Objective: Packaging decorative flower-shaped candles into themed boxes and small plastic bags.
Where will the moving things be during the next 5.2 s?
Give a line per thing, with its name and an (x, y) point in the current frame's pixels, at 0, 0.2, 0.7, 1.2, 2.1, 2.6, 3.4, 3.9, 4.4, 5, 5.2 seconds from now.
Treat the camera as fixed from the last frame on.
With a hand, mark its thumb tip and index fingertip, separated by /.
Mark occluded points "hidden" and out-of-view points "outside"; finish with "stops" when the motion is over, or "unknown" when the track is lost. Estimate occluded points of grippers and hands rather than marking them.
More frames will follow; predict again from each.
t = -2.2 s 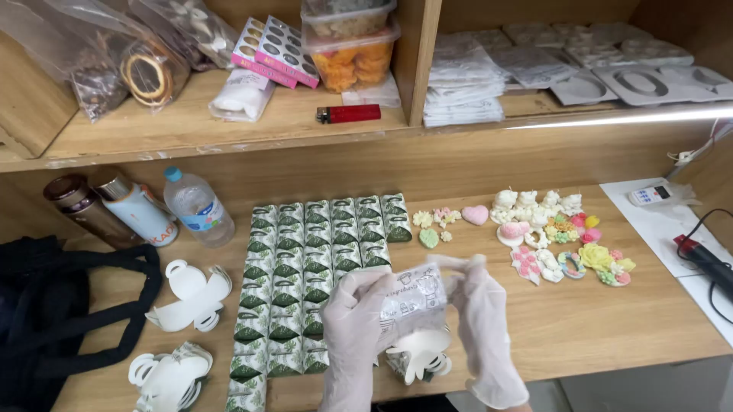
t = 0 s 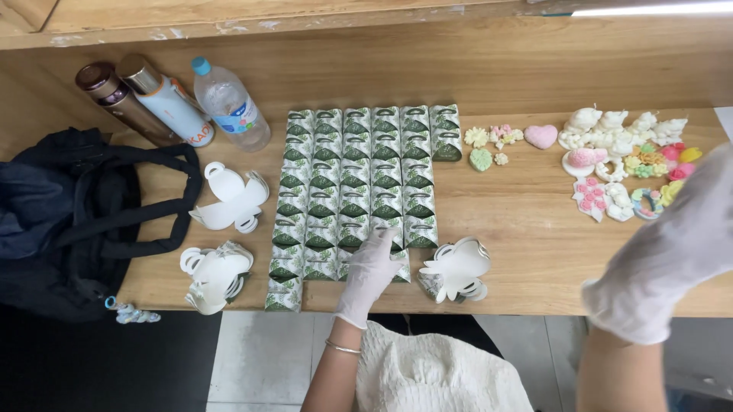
green leaf-patterned gift box: (447, 144) (447, 144) (435, 143) (436, 159) (397, 195) (396, 203) (422, 226) (414, 195) (430, 199) (431, 178) (406, 183)
left hand: (407, 259)/(396, 226) (433, 244)/(420, 214) (418, 248)/(416, 229) (416, 245)/(415, 229) (415, 211)/(390, 170) (440, 219)/(374, 173) (461, 240)/(381, 202) (372, 193)/(399, 178) (378, 188)/(416, 188) (437, 226)/(404, 167) (434, 229)/(379, 164)

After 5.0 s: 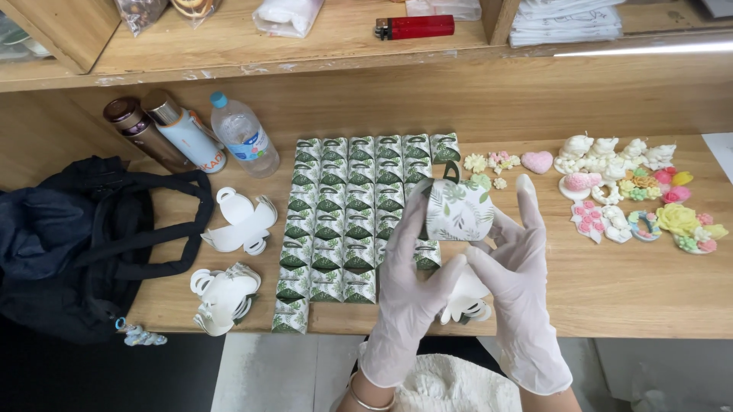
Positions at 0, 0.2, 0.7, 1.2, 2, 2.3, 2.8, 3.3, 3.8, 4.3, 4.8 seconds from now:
green leaf-patterned gift box: (458, 211) (433, 215) (439, 242) (432, 248) (434, 247) (442, 249) (440, 245) (446, 248) (455, 247) (468, 249) (478, 246)
left hand: (461, 255)/(430, 200) (457, 258)/(404, 196) (435, 247)/(415, 209) (421, 248)/(428, 216) (465, 260)/(426, 221) (479, 256)/(425, 220) (474, 258)/(420, 217) (461, 259)/(422, 216) (431, 243)/(432, 219) (433, 237)/(408, 204) (466, 269)/(458, 222)
right hand: (459, 253)/(522, 182) (463, 257)/(525, 189) (503, 241)/(507, 213) (485, 252)/(496, 209) (468, 259)/(462, 222) (469, 245)/(469, 231) (478, 238)/(475, 233) (515, 223)/(499, 205) (525, 220)/(483, 200) (499, 238)/(499, 199) (481, 248)/(521, 196)

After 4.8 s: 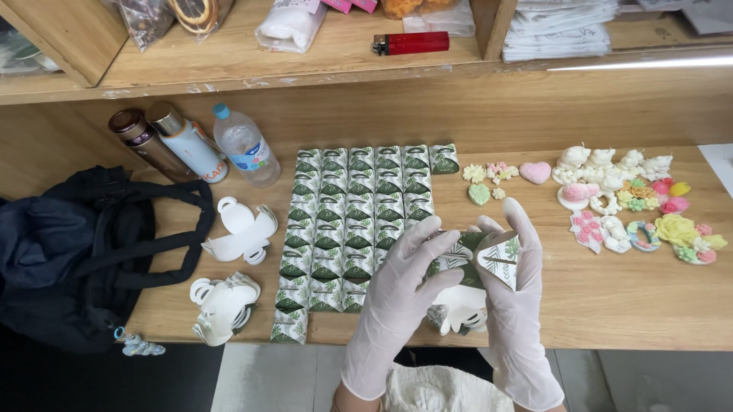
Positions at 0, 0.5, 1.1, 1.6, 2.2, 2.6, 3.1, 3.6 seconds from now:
green leaf-patterned gift box: (472, 256) (465, 262) (471, 278) (473, 285) (477, 267) (481, 274) (460, 271) (424, 238)
small printed plastic bag: hidden hidden hidden hidden (467, 262) (466, 277) (431, 279) (427, 258)
left hand: (460, 278)/(452, 232) (448, 281)/(434, 249) (445, 288)/(441, 275) (449, 272)/(449, 273) (411, 252)/(428, 260) (443, 284)/(445, 246) (446, 292)/(428, 233) (441, 255)/(402, 211)
right hand: (475, 258)/(514, 208) (459, 279)/(487, 211) (476, 285)/(479, 219) (475, 284)/(466, 228) (501, 255)/(485, 238) (522, 250)/(497, 226) (495, 255)/(492, 243) (467, 279)/(476, 248)

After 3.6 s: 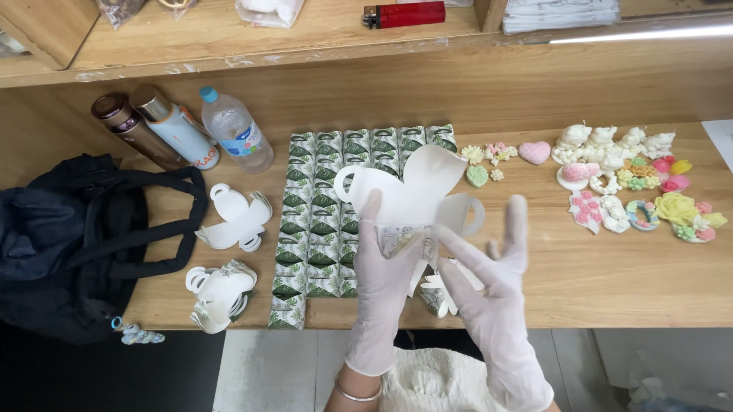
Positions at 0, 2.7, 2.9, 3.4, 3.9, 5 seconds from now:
green leaf-patterned gift box: (410, 217) (695, 247) stops
small printed plastic bag: (408, 243) (414, 239) (443, 217) (427, 239) (414, 236) (403, 243)
small cream flower candle: hidden (412, 239) (444, 215) (415, 240) hidden hidden
left hand: (423, 239)/(380, 194) (412, 246)/(407, 229) (438, 225)/(433, 209) (394, 236)/(399, 228) (403, 237)/(399, 221) (411, 255)/(403, 214)
right hand: (448, 263)/(456, 232) (657, 247)/(694, 247) (565, 206)/(575, 190) (448, 232)/(448, 227) (439, 258)/(452, 253) (426, 247)/(437, 219)

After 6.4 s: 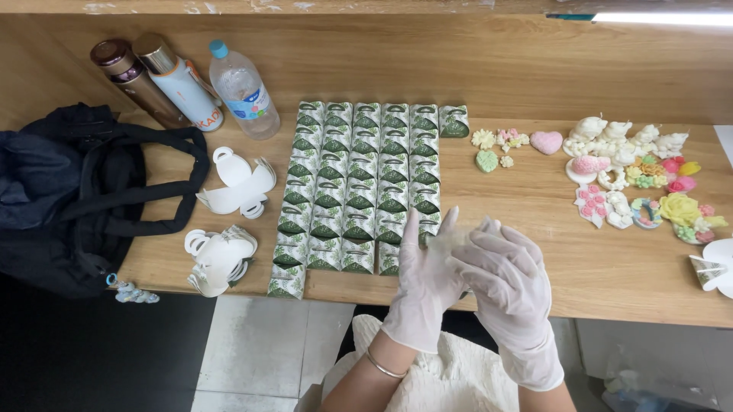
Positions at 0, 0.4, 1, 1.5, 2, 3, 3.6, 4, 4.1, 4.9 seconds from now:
small printed plastic bag: (449, 250) (429, 224) (460, 234) (475, 236) (372, 233) (456, 289) (461, 284) (462, 282) (462, 286) (460, 296)
small cream flower candle: hidden (397, 222) (447, 238) (461, 236) (500, 230) (489, 243) (479, 239) (478, 237) (481, 240) (480, 244)
left hand: (405, 211)/(452, 206) (377, 206)/(384, 176) (430, 224)/(435, 181) (453, 232)/(448, 190) (345, 214)/(344, 183) (475, 272)/(479, 225) (469, 255)/(472, 216) (464, 249)/(457, 223) (465, 252)/(457, 222) (475, 263)/(467, 229)
right hand: (465, 269)/(465, 270) (480, 245)/(495, 246) (466, 245)/(445, 206) (465, 251)/(462, 224) (515, 240)/(501, 216) (472, 258)/(500, 230) (501, 249)/(503, 232) (495, 250)/(491, 228) (497, 249)/(493, 229) (511, 251)/(490, 226)

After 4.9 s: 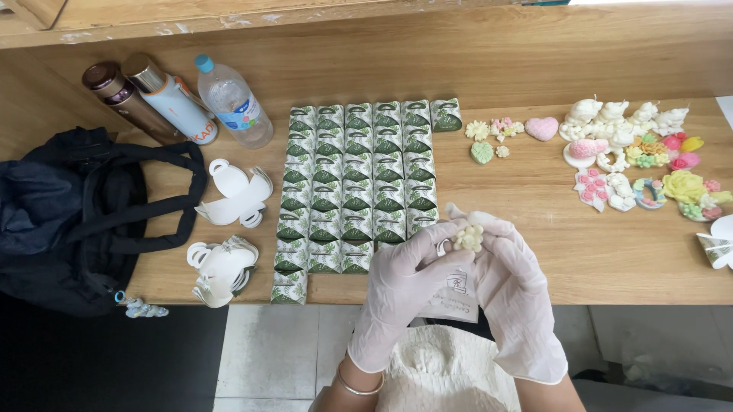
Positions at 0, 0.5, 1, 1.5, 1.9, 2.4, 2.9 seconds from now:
left hand: (466, 258)/(455, 224) (465, 258)/(450, 224) (461, 255)/(448, 223) (465, 256)/(458, 206) (464, 257)/(458, 201) (460, 242)/(454, 220) (464, 250)/(462, 224)
right hand: (500, 243)/(478, 219) (480, 246)/(477, 215) (491, 243)/(481, 216) (478, 253)/(474, 208) (481, 252)/(474, 213) (478, 243)/(480, 233) (488, 238)/(491, 219)

